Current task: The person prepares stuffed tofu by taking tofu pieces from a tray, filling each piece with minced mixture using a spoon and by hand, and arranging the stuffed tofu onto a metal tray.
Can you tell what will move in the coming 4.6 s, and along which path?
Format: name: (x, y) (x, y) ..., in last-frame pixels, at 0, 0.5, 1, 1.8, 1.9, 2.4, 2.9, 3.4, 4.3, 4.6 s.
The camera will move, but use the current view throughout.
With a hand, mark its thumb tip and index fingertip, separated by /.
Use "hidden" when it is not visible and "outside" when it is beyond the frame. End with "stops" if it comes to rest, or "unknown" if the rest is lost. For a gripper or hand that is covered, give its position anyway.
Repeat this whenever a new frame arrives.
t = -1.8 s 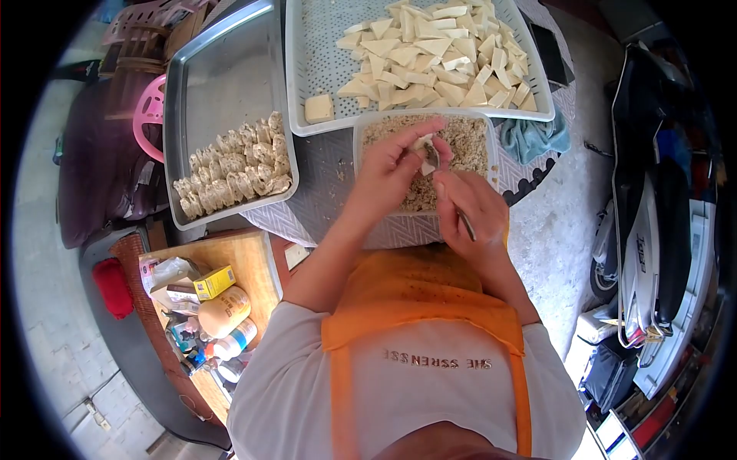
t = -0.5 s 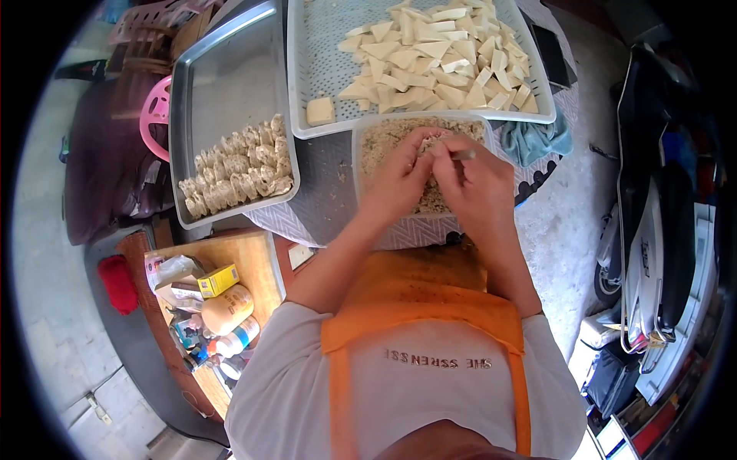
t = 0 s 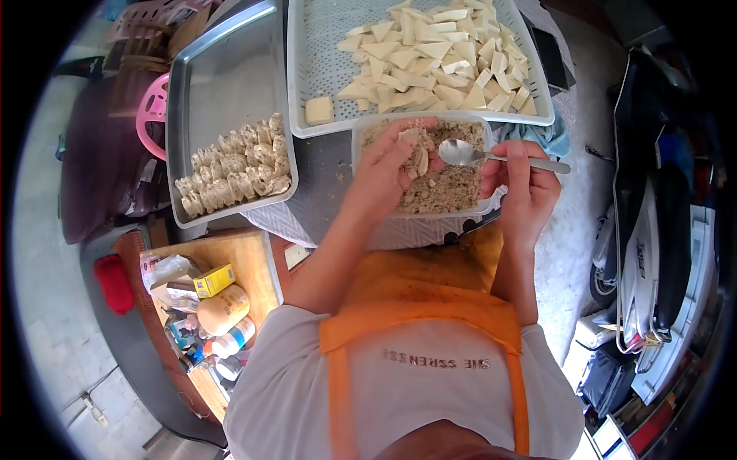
metal spoon: (497, 158) (474, 167) (497, 166) (506, 174) (504, 176) (490, 178) (490, 160) (491, 164) (471, 172) (470, 172)
triangular tofu piece: (416, 153) (408, 153) (416, 166) (421, 176) (425, 177) (431, 158) (412, 148) (400, 160) (405, 172) (406, 172)
left hand: (408, 133)/(432, 124) (401, 132)/(421, 139) (410, 142)/(417, 166) (419, 141)/(420, 178) (423, 139)/(425, 182) (419, 129)/(437, 137) (423, 142)/(429, 141) (396, 127)/(416, 142) (413, 137)/(411, 175) (414, 140)/(425, 162)
right hand: (512, 148)/(498, 153) (491, 162)/(477, 161) (515, 163)/(499, 165) (517, 168)/(502, 170) (514, 170)/(501, 171) (497, 169)/(485, 172) (502, 151)/(488, 154) (506, 153)/(491, 155) (479, 162)/(468, 162) (475, 163)/(465, 164)

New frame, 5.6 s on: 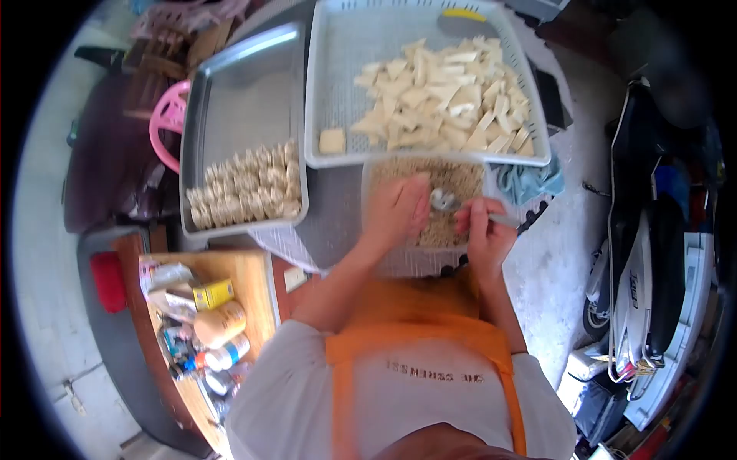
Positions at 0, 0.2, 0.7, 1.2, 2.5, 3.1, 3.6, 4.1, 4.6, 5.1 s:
triangular tofu piece: (415, 204) (414, 206) (420, 212) (416, 201) (413, 207) (411, 207) (212, 142) (196, 175) (199, 178) (204, 176)
left hand: (418, 175)/(421, 208) (411, 179)/(416, 205) (419, 192)/(423, 206) (398, 154)/(406, 191) (414, 174)/(420, 206) (411, 176)/(423, 199) (220, 125)/(222, 118) (200, 168)/(199, 160) (201, 162)/(201, 164) (362, 130)/(367, 118)

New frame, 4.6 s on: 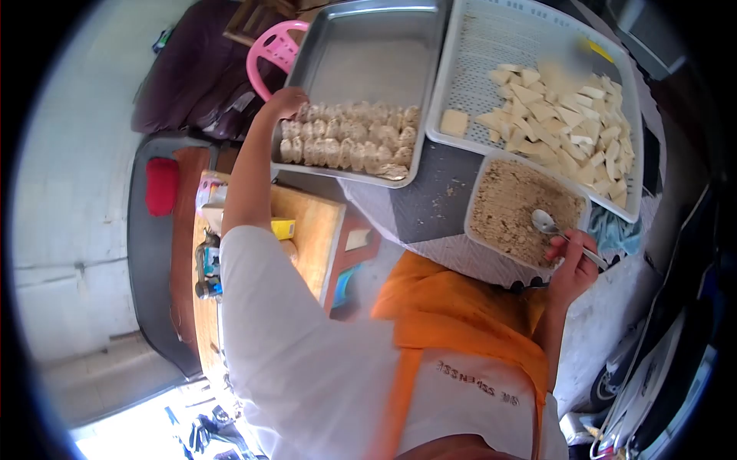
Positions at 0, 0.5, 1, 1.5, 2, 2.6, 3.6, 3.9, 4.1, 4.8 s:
metal spoon: (567, 238) (567, 238) (553, 256) (588, 249) (550, 253) (576, 207) (597, 245) (570, 227) (554, 231) (571, 226)
triangular tofu piece: (493, 120) (496, 121) (487, 109) (524, 193) (536, 212) (503, 180) (520, 194) (520, 202) (521, 198) (504, 201)
left hand: (305, 97)/(305, 99) (490, 123)/(498, 114) (488, 113)/(491, 104) (532, 194)/(546, 176) (542, 208)/(559, 199) (514, 182)/(530, 171) (533, 187)/(542, 187) (525, 169)/(544, 180) (521, 165)/(542, 179) (520, 170)/(516, 198)
right hand: (577, 235)/(568, 232) (574, 236)/(566, 234) (554, 251)/(551, 250) (587, 247)/(583, 244) (546, 243)/(552, 235) (569, 201)/(557, 209) (605, 234)/(593, 236) (579, 226)/(570, 223) (561, 228)/(553, 223) (577, 223)/(568, 220)

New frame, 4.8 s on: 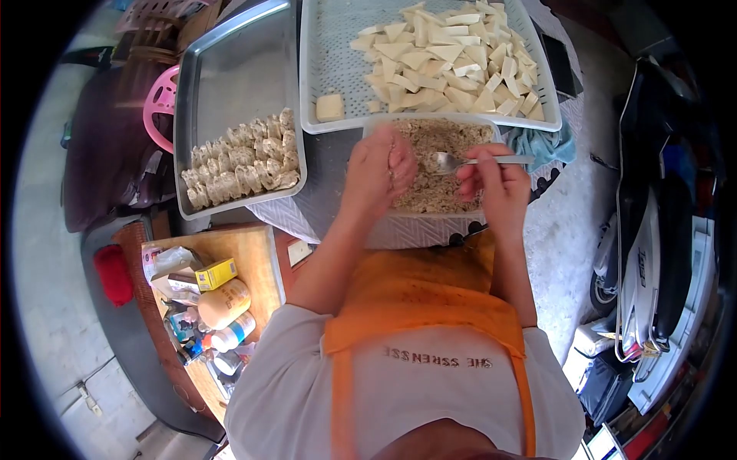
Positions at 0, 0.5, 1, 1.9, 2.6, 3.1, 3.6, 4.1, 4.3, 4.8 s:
metal spoon: (477, 161) (510, 166) (479, 171) (503, 174) (500, 175) (500, 175) (499, 162) (503, 165) (494, 167) (484, 171)
triangular tofu piece: (395, 164) (416, 159) (431, 157) (418, 164) (416, 169) (403, 163) (440, 142) (420, 156) (416, 163) (415, 156)
left hand: (392, 129)/(399, 158) (398, 123)/(431, 142) (433, 146)/(443, 152) (416, 128)/(432, 160) (407, 123)/(439, 147) (387, 114)/(397, 154) (441, 145)/(437, 127) (421, 129)/(431, 147) (414, 129)/(417, 165) (404, 122)/(440, 130)
right hand: (481, 155)/(471, 156) (522, 158)/(508, 158) (482, 163)/(471, 163) (512, 169)/(501, 168) (510, 169)/(499, 168) (509, 169)/(498, 168) (510, 155)/(494, 156) (515, 160)/(502, 158) (503, 162)/(492, 159) (487, 165)/(478, 163)

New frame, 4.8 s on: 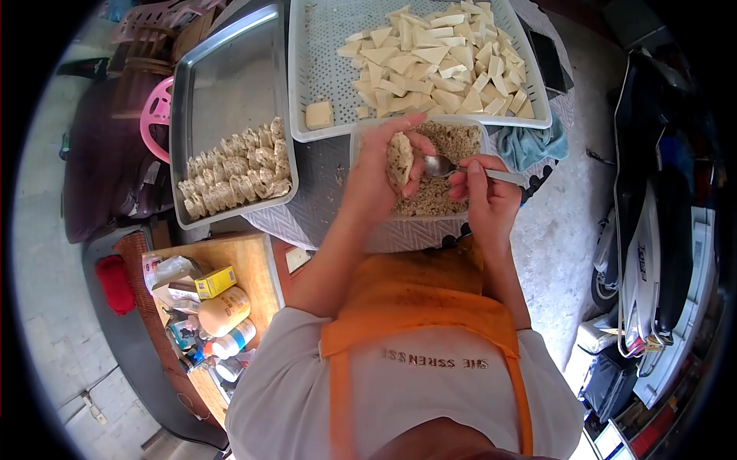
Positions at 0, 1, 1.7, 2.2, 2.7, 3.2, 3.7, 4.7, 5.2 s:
metal spoon: (470, 171) (492, 168) (453, 169) (479, 166) (472, 167) (468, 171) (493, 161) (474, 165) (475, 165)
left hand: (387, 127)/(424, 133) (397, 133)/(426, 145) (379, 129)/(426, 144) (395, 135)/(412, 157) (399, 138)/(404, 171) (406, 137)/(423, 130) (405, 139)/(421, 140) (382, 125)/(406, 125) (391, 128)/(417, 127)
right hand: (473, 166)/(464, 164) (508, 164)/(493, 161) (463, 164)/(452, 162) (490, 162)/(478, 159) (484, 161)/(473, 160) (479, 162)/(464, 164) (510, 156)/(494, 155) (484, 159)/(473, 157) unknown

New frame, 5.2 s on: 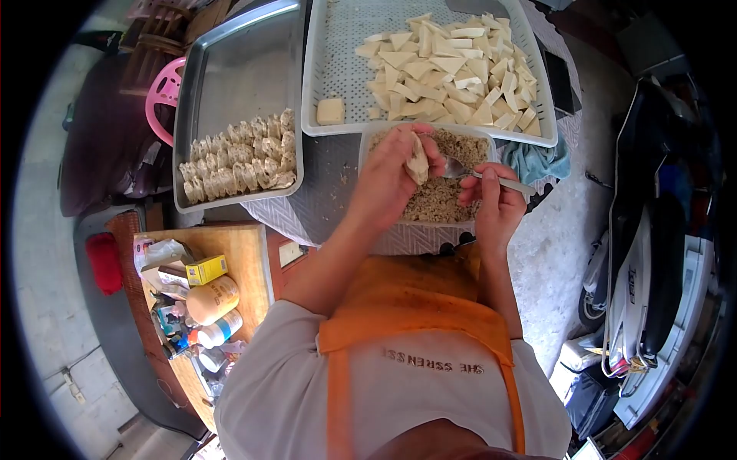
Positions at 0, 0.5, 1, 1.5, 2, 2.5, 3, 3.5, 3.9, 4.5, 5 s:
metal spoon: (482, 176) (483, 177) (483, 178) (486, 186) (511, 184) (468, 186) (486, 179) (466, 183) stops
triangular tofu piece: (416, 159) (407, 172) (412, 176) (437, 166) (417, 163) (419, 174) (358, 157) (174, 129) (177, 150) (184, 152) (184, 152)
left hand: (407, 131)/(431, 133) (409, 139)/(412, 164) (410, 135)/(426, 156) (439, 176)/(444, 147) (415, 139)/(434, 144) (409, 137)/(441, 155) (371, 135)/(384, 148) (185, 117)/(186, 111) (182, 144)/(189, 140) (258, 60)/(261, 59) (382, 37)/(380, 29)

